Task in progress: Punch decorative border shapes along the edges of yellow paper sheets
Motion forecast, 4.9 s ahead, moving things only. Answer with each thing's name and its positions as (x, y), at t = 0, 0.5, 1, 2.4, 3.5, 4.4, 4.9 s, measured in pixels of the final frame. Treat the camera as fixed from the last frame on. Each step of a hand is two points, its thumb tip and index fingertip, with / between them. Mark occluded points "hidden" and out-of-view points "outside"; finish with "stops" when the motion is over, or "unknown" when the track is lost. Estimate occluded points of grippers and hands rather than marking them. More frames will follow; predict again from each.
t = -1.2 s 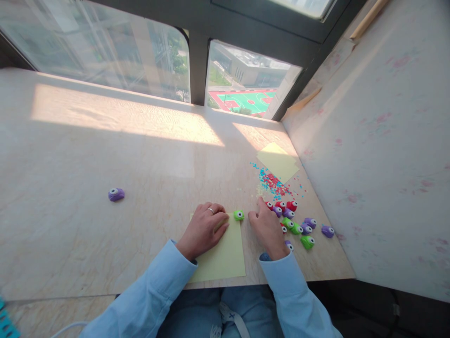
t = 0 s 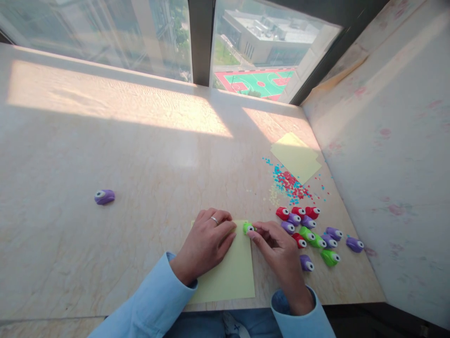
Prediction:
green craft punch: (248, 228) (247, 225) (247, 226) (246, 227) (246, 229) (275, 221) (266, 219)
right hand: (251, 231)/(250, 229) (251, 228)/(249, 226) (254, 231)/(249, 227) (249, 225)/(256, 220) (253, 225)/(256, 224) (277, 224)/(274, 212) (271, 222)/(268, 208)

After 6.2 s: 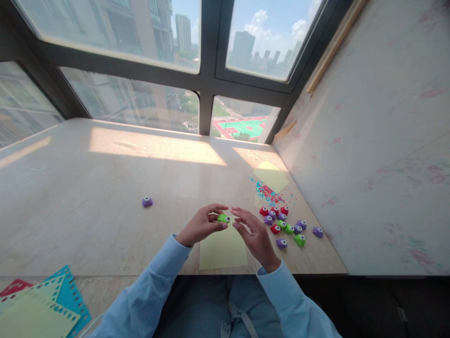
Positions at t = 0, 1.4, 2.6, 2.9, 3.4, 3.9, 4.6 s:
green craft punch: (224, 219) (196, 220) stops
left hand: (230, 226)/(229, 210) (217, 255)/(216, 240) (195, 225)/(196, 219) (194, 223)/(197, 220) (193, 221)/(199, 219) stops
right hand: (237, 223)/(231, 213) (247, 233)/(248, 227) (239, 224)/(236, 224) stops

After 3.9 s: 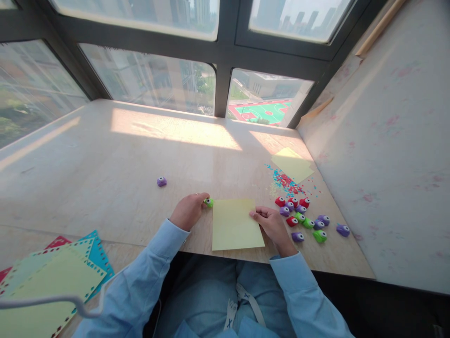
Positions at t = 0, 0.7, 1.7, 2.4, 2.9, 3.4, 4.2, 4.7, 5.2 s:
left hand: (202, 203)/(208, 202) (202, 204)/(208, 201) (201, 204)/(209, 202) (208, 205)/(213, 201) (212, 200)/(210, 199) stops
right hand: (250, 212)/(247, 212) (251, 214)/(248, 213) (250, 213)/(248, 214) (249, 212)/(246, 213) (254, 210)/(252, 204) (240, 216)/(232, 211) stops

